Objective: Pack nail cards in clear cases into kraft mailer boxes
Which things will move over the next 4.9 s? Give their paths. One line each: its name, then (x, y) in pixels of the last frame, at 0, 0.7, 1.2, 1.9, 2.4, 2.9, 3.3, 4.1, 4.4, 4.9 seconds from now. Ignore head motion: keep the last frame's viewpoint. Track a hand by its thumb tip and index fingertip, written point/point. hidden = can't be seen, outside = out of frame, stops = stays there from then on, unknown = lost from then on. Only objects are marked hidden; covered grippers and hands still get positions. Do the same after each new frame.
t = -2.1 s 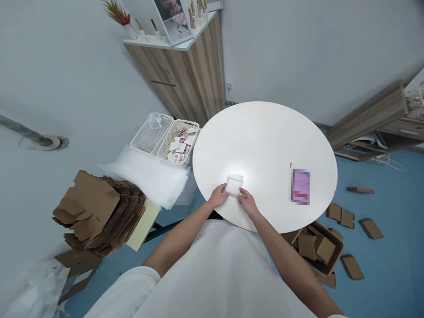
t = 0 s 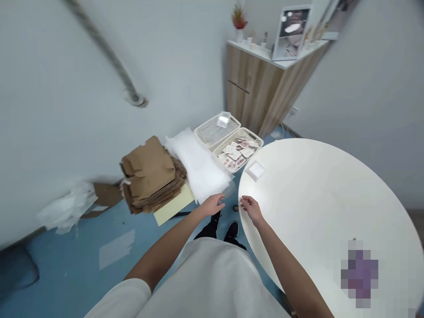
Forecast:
kraft mailer box: (149, 169) (149, 169) (148, 168) (150, 168) (189, 161) (266, 188) (299, 220) (295, 220) (290, 216) (289, 215)
left hand: (225, 205)/(226, 197) (152, 195)/(149, 187) (162, 192)/(162, 188) (152, 191)/(150, 179) (165, 184)/(162, 175) (233, 201)/(236, 196) (265, 212)/(266, 213) (267, 238)/(276, 230) (266, 226)/(276, 225) (265, 224)/(279, 213)
right hand: (242, 200)/(241, 197) (176, 176)/(182, 168) (172, 170)/(175, 170) (173, 168)/(176, 163) (214, 176)/(220, 169) (289, 222)/(285, 220) (322, 257)/(318, 247) (319, 228)/(320, 222) (311, 228)/(308, 220) (311, 234)/(307, 224)

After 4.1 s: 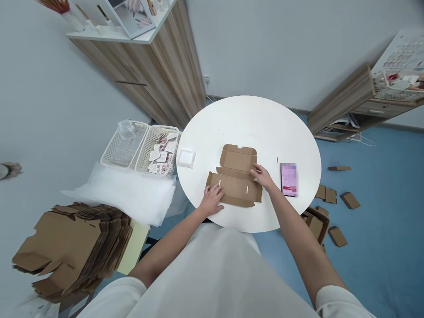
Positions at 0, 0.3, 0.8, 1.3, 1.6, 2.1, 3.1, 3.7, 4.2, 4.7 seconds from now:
kraft mailer box: (237, 177) (232, 176) (230, 177) (232, 175) (232, 176) (230, 177) (225, 179) (223, 182) stops
left hand: (223, 207)/(227, 195) (218, 198)/(226, 191) (218, 197)/(223, 180) (219, 192)/(223, 188) (210, 188)/(215, 190) (216, 195)/(226, 175) (203, 194)/(196, 179) (211, 195)/(207, 186) (207, 186)/(206, 185) (207, 188)/(205, 185)
right hand: (253, 171)/(254, 164) (250, 173)/(247, 169) (250, 179)/(246, 173) (250, 181)/(246, 178) (251, 176)/(254, 171) (248, 176)/(246, 170) (232, 202)/(234, 180) (224, 207)/(229, 183) (223, 209)/(226, 185) (223, 210)/(225, 186)

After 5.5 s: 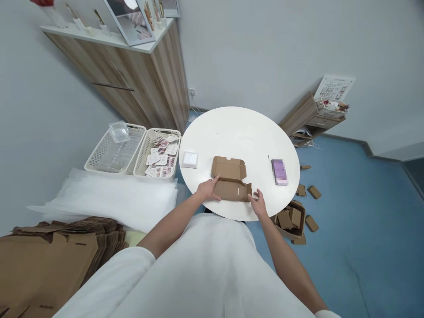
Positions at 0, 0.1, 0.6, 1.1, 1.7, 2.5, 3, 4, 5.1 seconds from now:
clear plastic case with card: (190, 159) (190, 159) (190, 159) (190, 159) (190, 159) (190, 159) (190, 159) (192, 163) (245, 177)
kraft mailer box: (229, 179) (230, 181) (233, 178) (236, 180) (236, 180) (246, 171) stops
left hand: (221, 202)/(219, 176) (222, 203)/(220, 177) (226, 203)/(223, 177) (231, 205)/(226, 179) (223, 199)/(211, 185) (239, 190)/(231, 182) (235, 192)/(224, 182) (189, 169)/(187, 165) (239, 181)/(238, 174)
right hand: (249, 196)/(257, 189) (248, 198)/(254, 191) (243, 193)/(244, 192) (247, 193)/(248, 193) (248, 193)/(249, 190) (256, 188)/(254, 182) (259, 190)/(266, 183) (196, 167)/(199, 165) (251, 184)/(250, 180)

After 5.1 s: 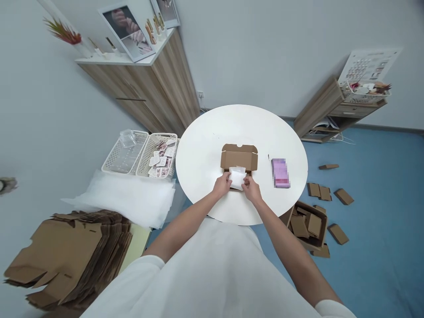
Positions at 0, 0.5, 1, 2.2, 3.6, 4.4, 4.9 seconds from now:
kraft mailer box: (238, 167) (238, 167) (238, 167) (237, 177) (235, 185) (235, 175) (234, 170)
left hand: (230, 182)/(231, 175) (232, 187)/(233, 185) (213, 159)/(216, 163) (214, 161)/(226, 167) (224, 200)/(225, 183) (224, 180)/(224, 172) (222, 174)/(222, 169)
right hand: (244, 186)/(243, 181) (240, 189)/(239, 187) (265, 164)/(260, 163) (261, 166)/(250, 169) (246, 202)/(249, 187) (250, 169)/(247, 170) unknown

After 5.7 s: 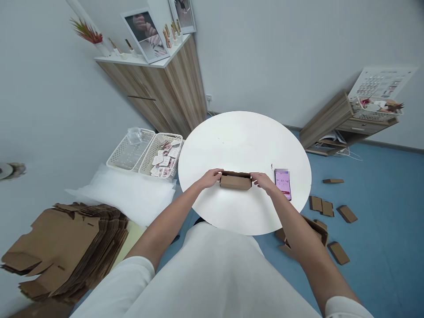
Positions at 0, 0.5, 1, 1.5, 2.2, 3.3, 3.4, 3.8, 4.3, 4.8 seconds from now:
kraft mailer box: (236, 180) (236, 181) (237, 183) (237, 186) (236, 189) (228, 198) (228, 198) (231, 199) (306, 230) (390, 269)
left hand: (221, 174)/(224, 171) (220, 181)/(224, 174) (222, 185)/(226, 177) (222, 185)/(226, 178) (223, 190)/(223, 182) (216, 199)/(215, 189) (216, 201)/(216, 190) (220, 203)/(221, 191) (292, 234)/(289, 213) (363, 267)/(364, 246)

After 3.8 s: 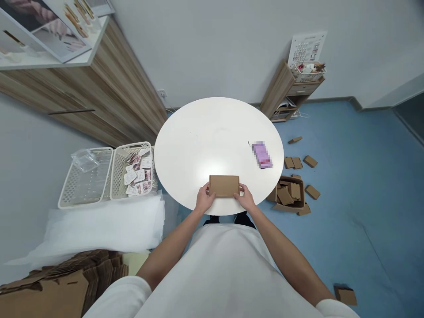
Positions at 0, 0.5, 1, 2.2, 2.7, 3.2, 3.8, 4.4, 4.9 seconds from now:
kraft mailer box: (224, 185) (290, 184) (345, 186) hidden hidden hidden hidden hidden hidden
nail card: hidden hidden hidden hidden hidden hidden (128, 177) (130, 177) (138, 177)
left hand: (215, 193)/(212, 182) (282, 192)/(274, 177) (331, 193)/(328, 178) (199, 204)/(194, 196) (173, 221)/(167, 214) (136, 201)/(132, 197) (131, 185)/(130, 179) (134, 183)/(131, 176) unknown
right hand: (237, 194)/(239, 184) (297, 198)/(300, 193) (341, 204)/(351, 205) (219, 193)/(218, 189) (183, 195)/(183, 192) (152, 189)/(153, 187) (133, 179)/(137, 174) (135, 180)/(137, 174) (141, 179)/(147, 176)

